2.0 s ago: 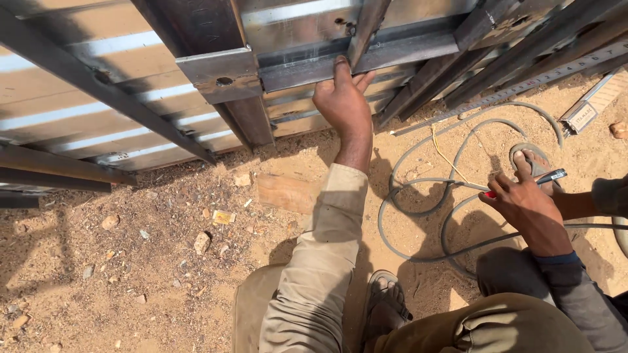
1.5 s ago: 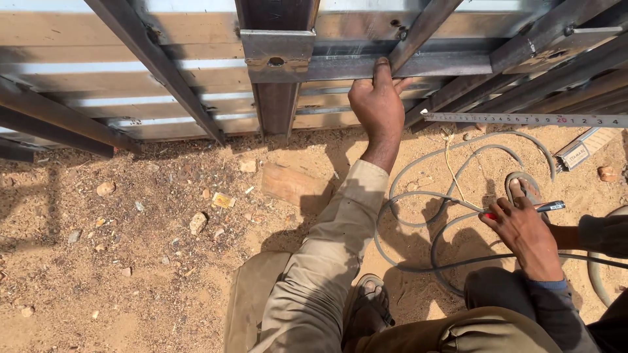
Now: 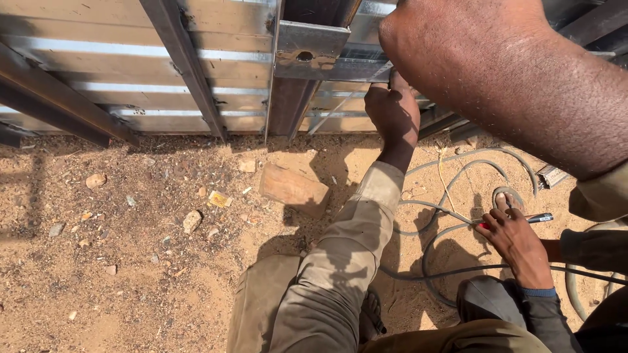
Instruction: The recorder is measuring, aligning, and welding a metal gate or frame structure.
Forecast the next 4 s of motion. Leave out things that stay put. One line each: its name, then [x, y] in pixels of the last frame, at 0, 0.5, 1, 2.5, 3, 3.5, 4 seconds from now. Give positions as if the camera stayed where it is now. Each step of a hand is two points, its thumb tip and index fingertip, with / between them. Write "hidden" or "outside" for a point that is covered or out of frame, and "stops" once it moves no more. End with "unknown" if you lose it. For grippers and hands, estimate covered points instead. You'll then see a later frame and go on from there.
yellow tape measure: [353, 96] [359, 85] [363, 120] [409, 222] stops
red and black welding electrode holder: hidden hidden hidden hidden outside outside [559, 219]
short steel angle bar: [368, 71] [365, 68] [374, 70] [434, 78] [434, 81] [429, 77] [435, 79]
left hand: [400, 67]/[404, 77] [401, 65]/[407, 88] [402, 70]/[407, 83] [419, 75]/[421, 88] [417, 74]/[423, 92] [410, 75]/[414, 87] [416, 74]/[419, 88]
right hand: [511, 234]/[483, 224] [511, 235]/[482, 220] [508, 235]/[484, 220] [547, 165]/[542, 161] outside [590, 281]/[614, 271] [534, 272]/[564, 246]

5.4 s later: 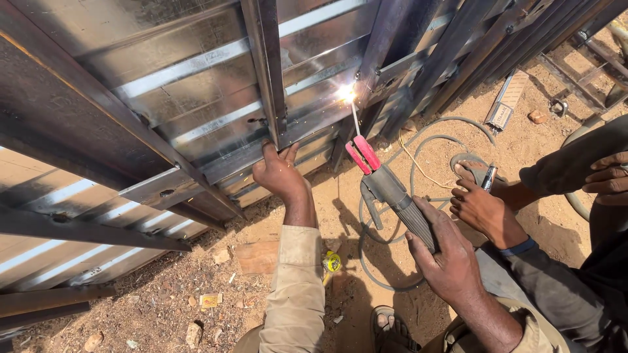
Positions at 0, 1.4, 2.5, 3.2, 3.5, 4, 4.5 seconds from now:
red and black welding electrode holder: [388, 188] [368, 192] [368, 191] [369, 186] [410, 198] [457, 199] [446, 227]
short steel angle bar: [282, 135] [278, 137] [277, 137] [280, 136] [274, 139] [269, 136] [268, 139]
left hand: [267, 145]/[269, 150] [263, 143]/[272, 150] [264, 145]/[272, 149] [264, 144]/[270, 152] [260, 145]/[275, 157] [251, 153]/[262, 154] [255, 157]/[270, 160]
right hand: [408, 239]/[419, 200] [399, 242]/[396, 201] [400, 239]/[397, 201] [399, 236]/[400, 201] [437, 250]/[453, 224] [487, 253]/[496, 225] [472, 235]/[456, 223]

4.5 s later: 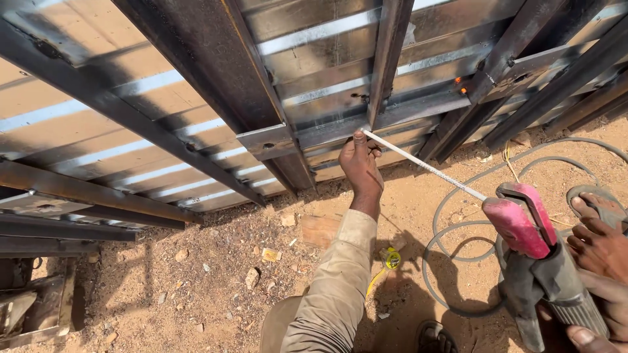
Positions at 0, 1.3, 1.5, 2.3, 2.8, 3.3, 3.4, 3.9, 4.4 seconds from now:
red and black welding electrode holder: [549, 270] [569, 198] [518, 176] [478, 162] [478, 163] [474, 162] [475, 161] [565, 174] [531, 177]
short steel angle bar: [378, 116] [377, 117] [376, 112] [380, 111] [385, 111] [385, 111] [385, 110] [384, 111] [390, 107]
left hand: [360, 131]/[372, 138] [358, 129]/[355, 130] stops
right hand: [584, 292]/[564, 270] [597, 266]/[605, 231] [551, 237]/[546, 208] [502, 216]/[494, 192] [502, 218]/[496, 193] [497, 222]/[496, 193] [497, 221]/[495, 192] [587, 255]/[594, 218] [577, 261]/[574, 225]

